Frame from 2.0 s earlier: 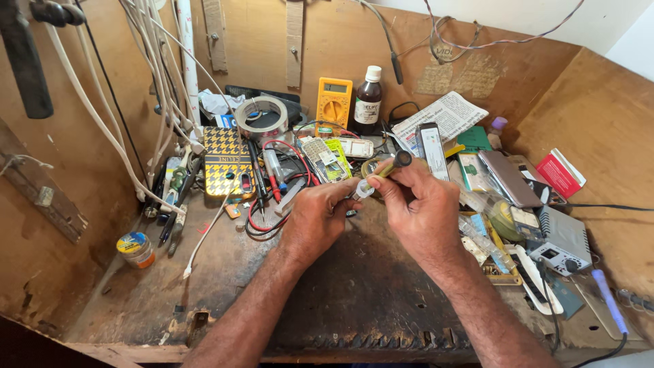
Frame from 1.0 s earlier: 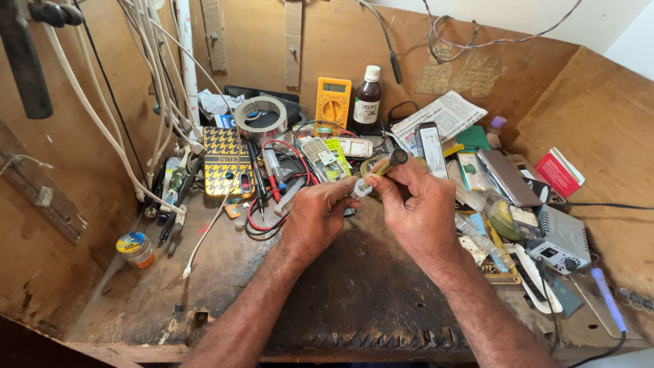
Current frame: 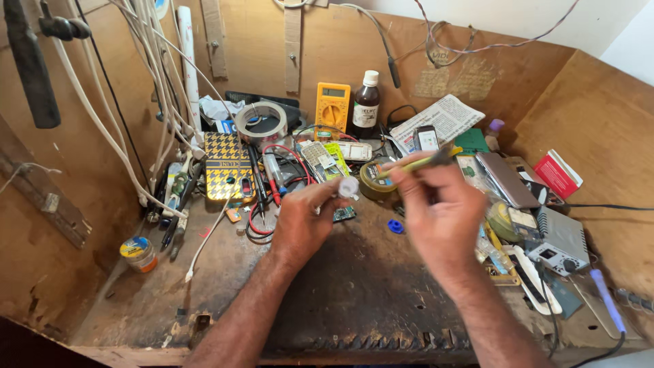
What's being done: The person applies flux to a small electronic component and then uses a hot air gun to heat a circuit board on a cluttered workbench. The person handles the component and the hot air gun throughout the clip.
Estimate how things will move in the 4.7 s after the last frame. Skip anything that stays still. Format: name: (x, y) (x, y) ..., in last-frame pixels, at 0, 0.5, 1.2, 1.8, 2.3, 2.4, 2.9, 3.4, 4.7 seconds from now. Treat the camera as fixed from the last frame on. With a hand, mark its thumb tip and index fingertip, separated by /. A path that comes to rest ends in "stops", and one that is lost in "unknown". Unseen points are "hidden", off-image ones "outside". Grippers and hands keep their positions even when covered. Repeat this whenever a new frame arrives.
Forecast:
flux syringe with purple label: (346, 189) (319, 168) (324, 175) (329, 180) (310, 172) (307, 173) (313, 179) (314, 181) (309, 182)
yellow screwdriver with black cap: (415, 164) (427, 191) (415, 219) (413, 224) (404, 223) (405, 223) (424, 246) stops
small syringe needle tip: hidden hidden hidden hidden hidden (330, 194) (342, 199) (346, 202) (360, 226)
left hand: (340, 202)/(342, 179) (331, 185)/(325, 168) (333, 191)/(328, 172) (338, 195)/(330, 174) (323, 179)/(318, 162) (320, 179)/(308, 159) (321, 183)/(307, 159) (321, 183)/(307, 167) (311, 176)/(312, 173)
right hand: (396, 173)/(397, 171) (419, 196)/(424, 189) (404, 226)/(411, 219) (412, 237)/(420, 223) (407, 231)/(417, 221) (403, 225)/(412, 213) (347, 206)/(350, 202) (347, 208)/(349, 206) (390, 230)/(394, 219)

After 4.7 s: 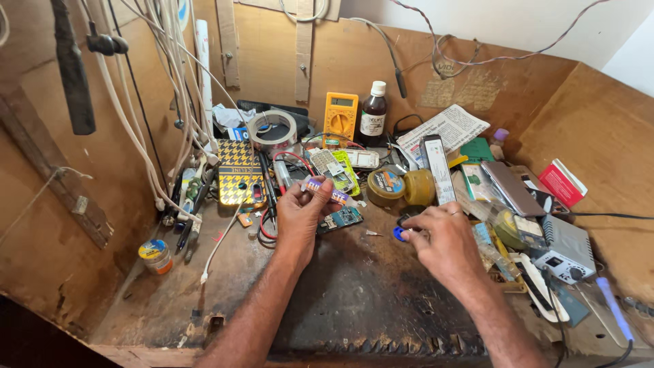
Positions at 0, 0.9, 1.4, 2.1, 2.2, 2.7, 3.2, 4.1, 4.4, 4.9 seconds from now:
flux syringe with purple label: (323, 189) (325, 190) (334, 193) (333, 191) (328, 190) (335, 189) (343, 190) (242, 158) (246, 160) (338, 194)
blue plastic cap: (400, 234) (395, 212) (374, 185) (384, 191) (390, 202) (386, 222) (386, 222) (386, 222) (386, 222) hidden
left hand: (326, 184)/(326, 181) (326, 185)/(316, 183) (337, 192)/(332, 186) (333, 190)/(330, 184) (327, 188)/(328, 183) (332, 189)/(330, 187) (342, 194)/(346, 183) (249, 162)/(228, 147) (253, 166)/(233, 149) (338, 201)/(339, 184)
right hand: (402, 237)/(406, 227) (393, 221)/(395, 208) (378, 191)/(375, 180) (388, 195)/(387, 183) (397, 205)/(394, 196) (395, 214)/(401, 205) (373, 216)/(376, 206) (260, 233)/(266, 223) (264, 228)/(267, 218) (374, 199)/(375, 189)

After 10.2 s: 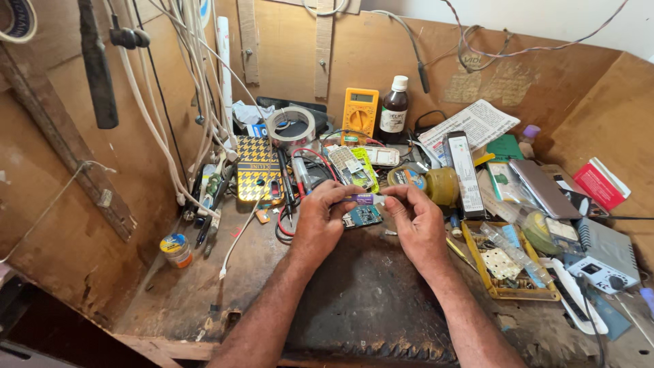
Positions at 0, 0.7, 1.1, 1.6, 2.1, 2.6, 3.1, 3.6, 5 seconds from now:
flux syringe with purple label: (361, 198) (368, 204) (369, 204) (366, 202) (364, 201) (360, 202) (361, 202) (364, 200) (333, 186)
left hand: (351, 205)/(361, 191) (352, 208)/(366, 193) (354, 207)/(367, 193) (352, 208)/(365, 191) (355, 208)/(366, 192) (358, 210)/(347, 164) (358, 209)/(348, 168) (361, 208)/(354, 172) (339, 184)/(334, 180)
right hand: (389, 198)/(387, 195) (389, 197)/(393, 204) (392, 195)/(393, 207) (393, 194)/(389, 209) (391, 195)/(390, 205) (393, 198)/(388, 199) (391, 199)/(391, 208) (397, 197)/(394, 200) (396, 221)/(415, 213)

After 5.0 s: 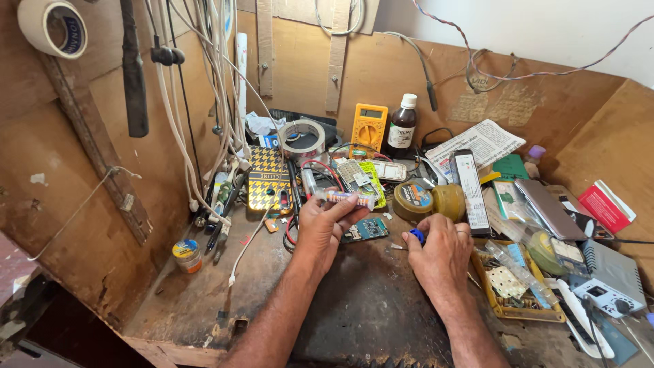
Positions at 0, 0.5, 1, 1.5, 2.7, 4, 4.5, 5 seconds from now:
flux syringe with purple label: (344, 198) (359, 201) (371, 200) (371, 199) (361, 197) (366, 201) (348, 188) (259, 167)
blue plastic cap: (417, 236) (409, 192) (391, 194) (390, 192) (381, 189) (383, 195) (363, 179) (270, 157)
left hand: (350, 198)/(345, 192) (360, 205)/(360, 193) (367, 209)/(368, 195) (369, 210)/(369, 194) (359, 201)/(359, 189) (364, 206)/(364, 192) (348, 193)/(345, 178) (258, 170)/(247, 159)
right hand: (405, 236)/(423, 228) (412, 196)/(410, 185) (396, 200)/(392, 189) (396, 198)/(395, 188) (374, 209)/(390, 181) (379, 204)/(389, 195) (374, 206)/(394, 187) (374, 206)/(390, 195)

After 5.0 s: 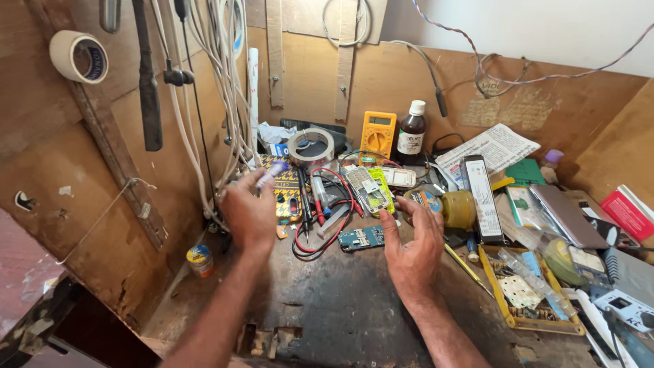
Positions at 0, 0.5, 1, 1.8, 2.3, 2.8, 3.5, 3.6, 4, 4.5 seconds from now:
flux syringe with purple label: (270, 176) (262, 171) (257, 247) (257, 247) (257, 247) (257, 247) (257, 247) (257, 247) hidden hidden
blue plastic cap: (282, 166) (272, 163) hidden hidden hidden hidden (250, 231) stops
small syringe needle tip: hidden hidden (402, 254) (402, 254) (402, 254) (405, 254) (333, 243) (318, 240) hidden hidden
left hand: (270, 179)/(260, 168) (262, 185)/(252, 181) (314, 215)/(299, 184) (318, 268)/(325, 253) (266, 266)/(290, 242) (262, 237)/(275, 223) (329, 248)/(336, 239) (310, 244)/(314, 234) (248, 201)/(254, 196) (234, 351)/(215, 350)
right hand: (382, 214)/(398, 203) (385, 212)/(395, 205) (430, 211)/(431, 200) (419, 215)/(423, 208) (428, 212)/(431, 207) (414, 257)/(419, 252) (340, 245)/(344, 236) (332, 239)/(337, 225) (339, 234)/(345, 225) (343, 249)/(346, 237)

